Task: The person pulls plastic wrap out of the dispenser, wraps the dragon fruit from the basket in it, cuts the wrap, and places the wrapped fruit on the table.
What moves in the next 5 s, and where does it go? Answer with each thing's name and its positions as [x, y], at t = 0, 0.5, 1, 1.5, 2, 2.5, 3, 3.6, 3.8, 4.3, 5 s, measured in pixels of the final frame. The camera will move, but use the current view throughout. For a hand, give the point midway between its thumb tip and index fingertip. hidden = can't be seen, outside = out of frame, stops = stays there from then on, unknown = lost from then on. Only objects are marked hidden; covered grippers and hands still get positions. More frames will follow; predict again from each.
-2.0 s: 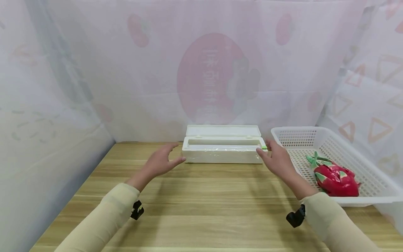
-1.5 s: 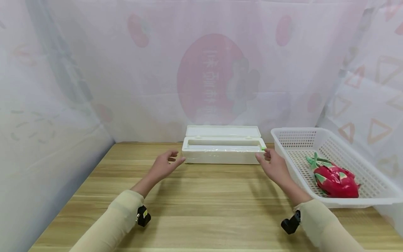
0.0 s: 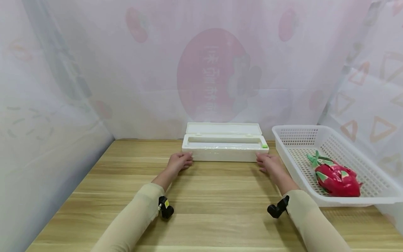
clear plastic wrap sheet: [224, 150] [224, 150] [224, 151] [224, 151] [225, 149] [225, 147] [225, 146] [225, 144] [225, 144] [226, 141] [226, 139]
left hand: [187, 154] [188, 154] [188, 153] [187, 153] [186, 151] [185, 147] [185, 146] [184, 142] [183, 141] [183, 137] [181, 135]
right hand: [252, 154] [249, 154] [249, 154] [251, 153] [254, 151] [255, 147] [256, 145] [258, 142] [259, 140] [261, 137] [266, 134]

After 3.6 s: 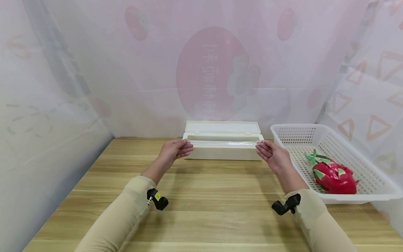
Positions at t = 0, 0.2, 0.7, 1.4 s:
right hand: [257, 141] [258, 139] [260, 136] [264, 132]

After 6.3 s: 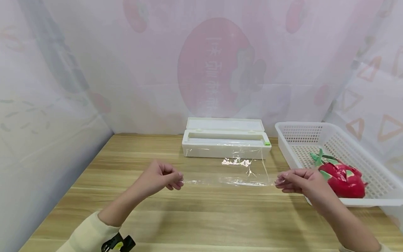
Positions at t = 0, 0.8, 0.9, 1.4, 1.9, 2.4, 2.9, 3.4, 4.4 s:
clear plastic wrap sheet: [227, 165] [227, 177] [227, 178] [227, 181] [226, 184] [226, 186] [226, 188] stops
left hand: [178, 179] [181, 197] [181, 198] [179, 205] [177, 210] [175, 215] [177, 207] [182, 198] unknown
right hand: [273, 175] [264, 197] [264, 199] [265, 212] [271, 223] [271, 227] [270, 222] [261, 207] [260, 210]

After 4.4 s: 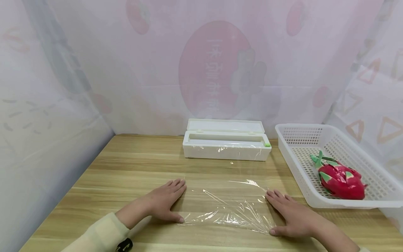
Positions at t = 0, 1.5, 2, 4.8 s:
right hand: [261, 211] [279, 177] [312, 156] [323, 174]

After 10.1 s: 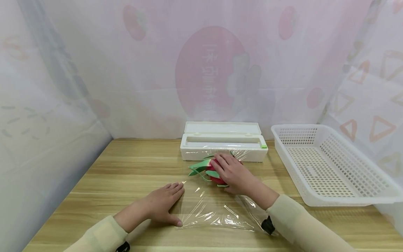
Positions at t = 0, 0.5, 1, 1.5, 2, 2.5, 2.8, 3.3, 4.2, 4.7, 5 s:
right hand: [211, 175] [210, 178] [208, 181] [207, 187] [207, 187] [212, 190] [225, 193] [242, 203] [261, 231] stops

